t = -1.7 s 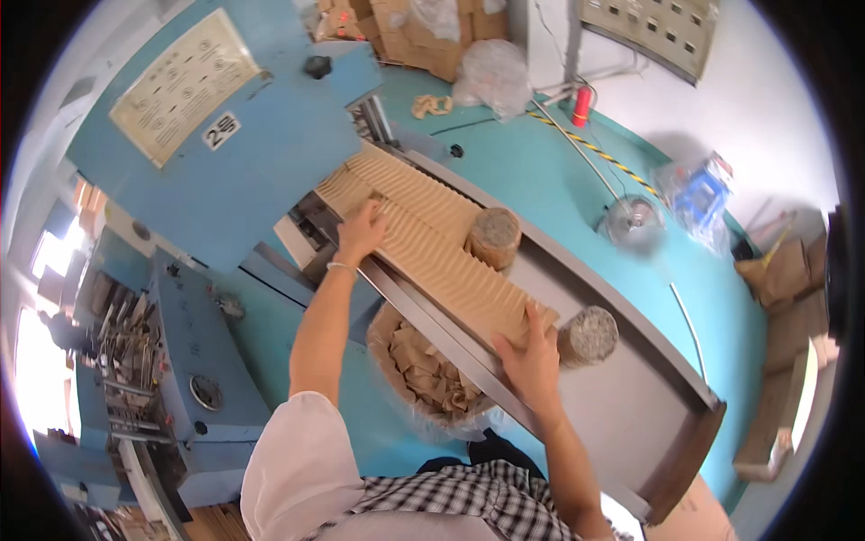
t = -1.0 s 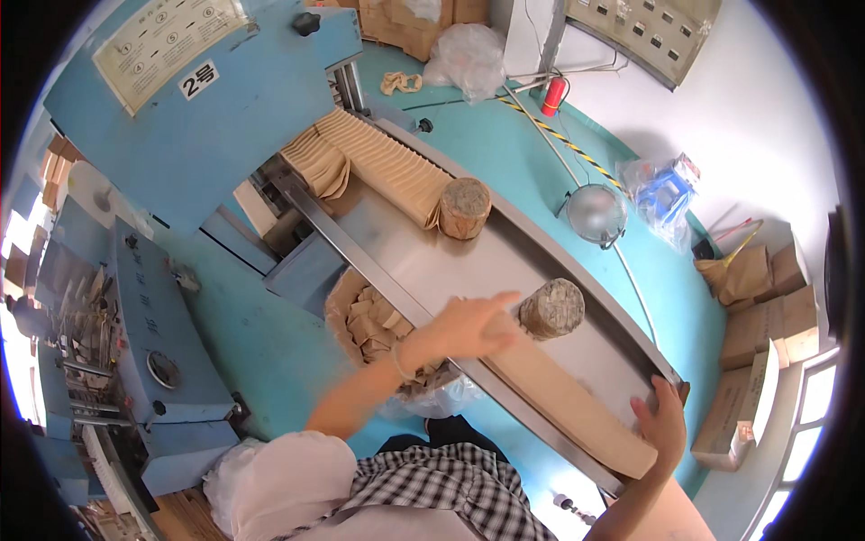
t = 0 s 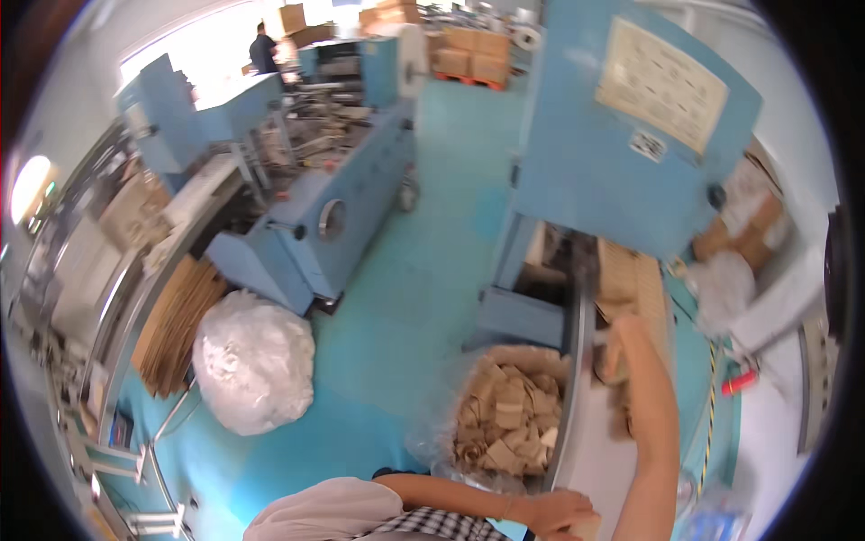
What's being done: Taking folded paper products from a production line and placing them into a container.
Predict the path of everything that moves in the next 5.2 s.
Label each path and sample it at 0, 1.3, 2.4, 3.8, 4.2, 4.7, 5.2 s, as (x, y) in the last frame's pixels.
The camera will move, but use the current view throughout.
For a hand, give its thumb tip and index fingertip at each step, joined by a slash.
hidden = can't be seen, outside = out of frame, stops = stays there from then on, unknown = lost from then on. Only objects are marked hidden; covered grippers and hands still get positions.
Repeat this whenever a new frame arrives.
long row of folded brown napkins: (584, 527) outside outside outside hidden hidden hidden
gray-topped cylindrical weight: (610, 360) (613, 325) (613, 325) hidden hidden hidden hidden
left hand: (576, 539)/(596, 517) (577, 520)/(593, 502) outside unknown
right hand: (587, 322)/(595, 280) outside unknown

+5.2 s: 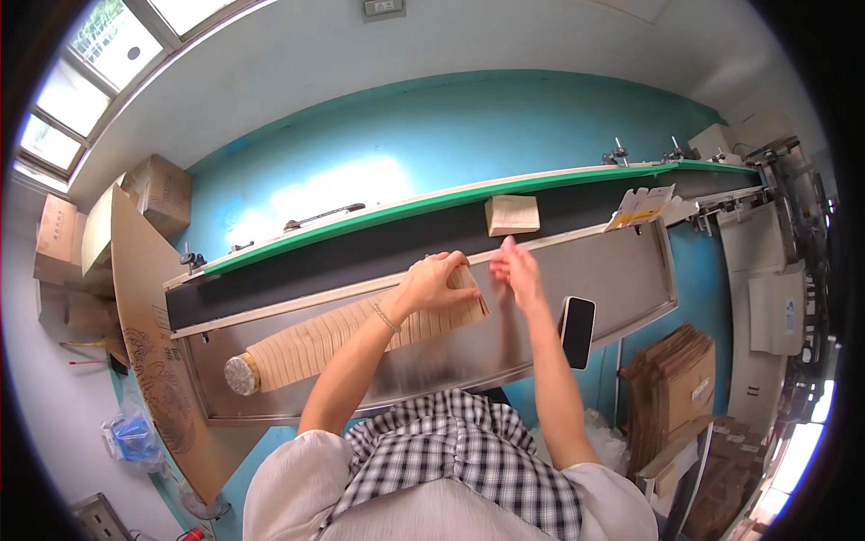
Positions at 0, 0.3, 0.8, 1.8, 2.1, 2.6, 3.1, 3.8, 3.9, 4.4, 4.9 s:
long row of folded brown napkins: (365, 327) (364, 326) (357, 332) (346, 335) (343, 334) (339, 335) (336, 335) (335, 339) (334, 336) (330, 341) (328, 342)
small napkin stack: hidden (472, 279) (470, 257) (563, 185) stops
small napkin stack: hidden hidden hidden (432, 290) (547, 189) stops
small napkin stack: hidden hidden hidden hidden (423, 291) (454, 229) (539, 200) stops
small napkin stack: hidden hidden hidden hidden hidden hidden (426, 297) (481, 213) stops
small napkin stack: hidden hidden hidden hidden hidden hidden hidden hidden (365, 298) (428, 226) (428, 226)
left hand: (473, 296)/(459, 264) (460, 310)/(457, 264) (459, 305)/(451, 266) (440, 317)/(434, 271) (440, 316)/(432, 273) (429, 318)/(421, 276) (422, 323)/(417, 278) (417, 323)/(409, 278) (414, 325)/(407, 276) (410, 325)/(402, 279) (403, 326)/(396, 281)
right hand: (498, 247)/(492, 252) (480, 276)/(473, 280) (485, 263)/(484, 262) (455, 291)/(456, 287) (444, 283)/(448, 275) (464, 249)/(464, 253) (443, 290)/(443, 285) (461, 265)/(470, 255) (420, 288)/(425, 285) (421, 286)/(426, 282) (434, 262)/(434, 266)

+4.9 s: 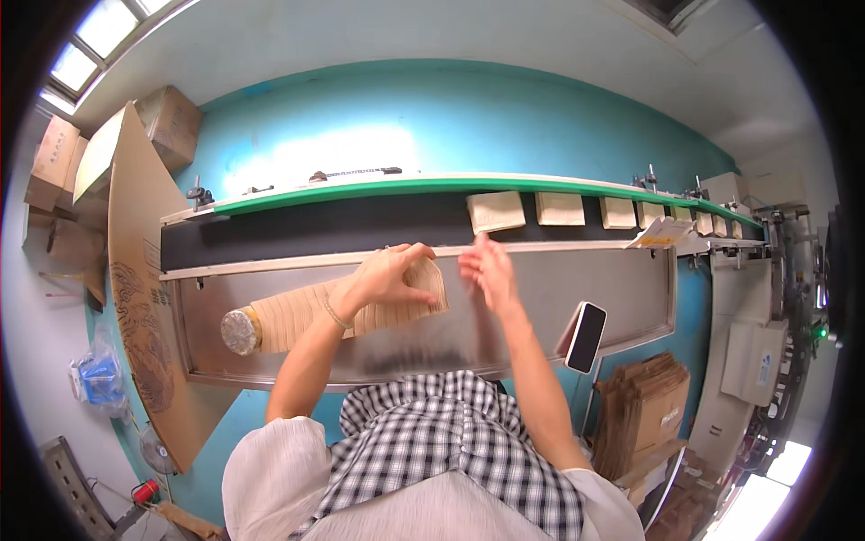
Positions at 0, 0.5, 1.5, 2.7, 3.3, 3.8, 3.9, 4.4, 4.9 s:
long row of folded brown napkins: (347, 307) (345, 306) (334, 310) (319, 314) (315, 315) (307, 318) stops
small napkin stack: hidden (466, 232) (535, 218) (535, 218) (535, 218) (535, 218) hidden hidden hidden
small napkin stack: hidden hidden (396, 289) (418, 222) stops
small napkin stack: hidden hidden hidden (323, 303) (365, 254) stops
small napkin stack: hidden hidden hidden hidden (370, 291) (439, 211) stops
small napkin stack: hidden hidden hidden hidden hidden (276, 303) (277, 303) (344, 234) (393, 264)
left hand: (432, 303)/(430, 255) (423, 303)/(421, 257) (402, 308)/(401, 262) (381, 308)/(378, 266) (368, 306)/(365, 263) (355, 306)/(353, 260) (355, 305)/(352, 260) (355, 301)/(349, 261) (346, 313)/(342, 265)
right hand: (470, 243)/(466, 248) (463, 247)/(458, 248) (423, 286)/(425, 283) (408, 278)/(411, 274) (399, 275)/(400, 275) (374, 280)/(378, 284) (373, 281)/(379, 285) (409, 236)/(408, 244) (387, 256)/(389, 256)

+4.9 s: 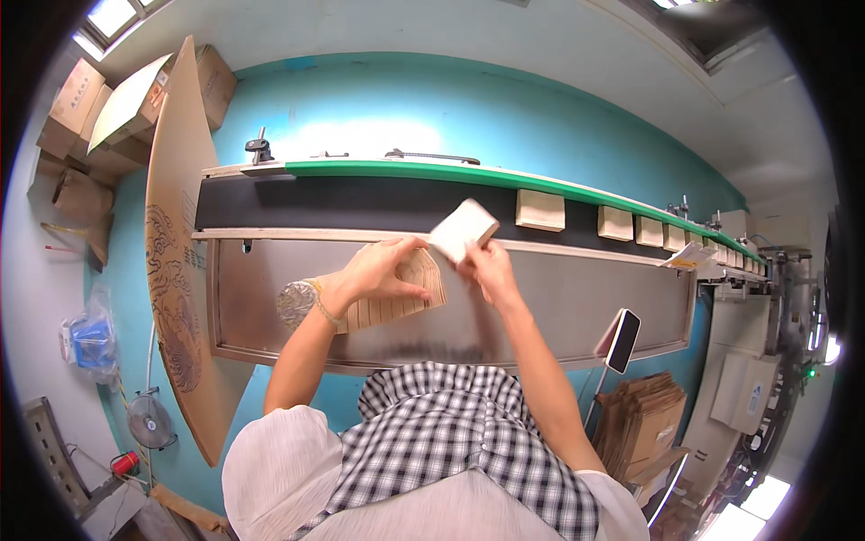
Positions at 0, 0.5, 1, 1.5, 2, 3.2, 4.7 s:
long row of folded brown napkins: (378, 298) (372, 300) (364, 304) (359, 305) (354, 304) (340, 311) (370, 303)
small napkin stack: (464, 230) (598, 230) stops
small napkin stack: hidden (431, 272) (583, 227) stops
small napkin stack: hidden hidden (418, 279) (536, 220) stops
small napkin stack: hidden hidden hidden (411, 280) (469, 207) stops
small napkin stack: hidden hidden hidden hidden (393, 286) (445, 199) (445, 199)
small napkin stack: hidden hidden hidden hidden hidden (370, 292) (446, 199)
left hand: (424, 297)/(421, 248) (416, 296)/(410, 254) (405, 299)/(402, 256) (397, 304)/(394, 258) (385, 307)/(386, 260) (360, 312)/(360, 269) (393, 316)/(356, 296)
right hand: (460, 245)/(458, 246) (438, 264)/(439, 265) (422, 278)/(422, 272) (408, 271)/(406, 271) (387, 280)/(396, 272) (359, 292)/(370, 280) (381, 281)/(380, 276)

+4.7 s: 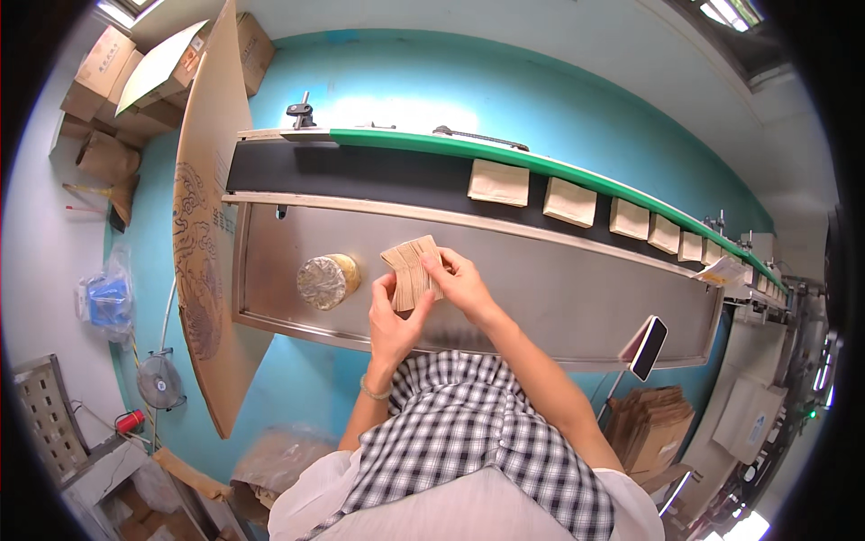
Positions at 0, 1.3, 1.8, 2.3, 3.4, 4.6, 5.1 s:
loose folded napkins: hidden (477, 196) (587, 204) (596, 261) (627, 273) (653, 328) (636, 307)
small napkin stack: hidden (423, 174) (484, 180) (570, 212) (607, 300) (607, 300) (600, 300)
left hand: (433, 297)/(396, 273) (416, 209)/(413, 171) (459, 206)/(469, 170) (510, 242)/(521, 235) (529, 277)/(529, 230) (571, 319)/(568, 315) (568, 312)/(560, 285)
right hand: (423, 259)/(421, 254) (473, 223)/(482, 219) (554, 225)/(559, 220) (572, 212)/(590, 196) (542, 274)/(551, 257) (606, 323)/(604, 318) (584, 306)/(597, 293)

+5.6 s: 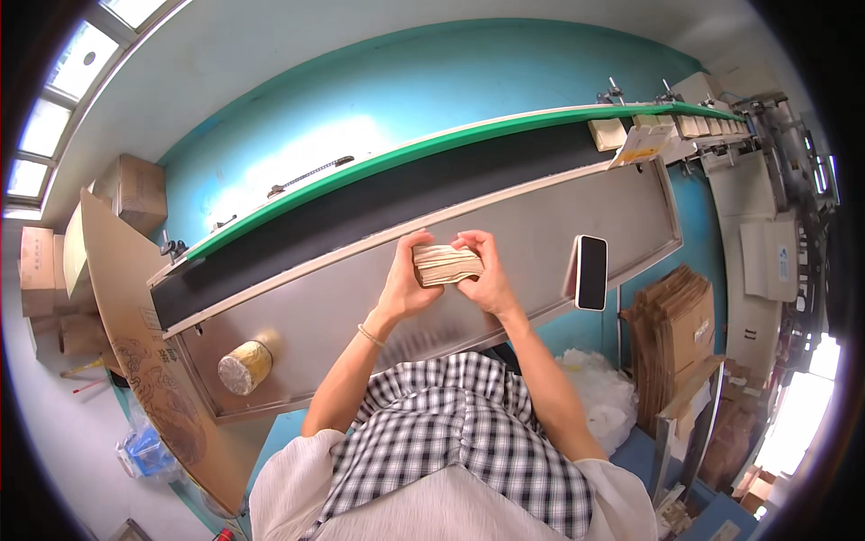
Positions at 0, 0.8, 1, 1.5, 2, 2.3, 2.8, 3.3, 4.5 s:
loose folded napkins: (447, 264) (499, 150) (498, 154) (562, 182) (562, 182) hidden hidden hidden hidden
small napkin stack: (447, 264) (489, 155) (488, 155) (562, 182) (562, 182) hidden hidden hidden hidden
left hand: (437, 279)/(427, 235) (400, 264)/(395, 252) (394, 262)/(391, 252) (398, 255)/(396, 246) (414, 319)/(409, 295) (425, 386)/(415, 375) (387, 454)/(382, 447) outside outside
right hand: (457, 274)/(465, 236) (485, 152)/(520, 139) (456, 157)/(499, 141) (478, 273)/(500, 251) (469, 292)/(483, 271) (476, 256)/(485, 240) (463, 205)/(486, 178) (380, 429)/(373, 412) outside

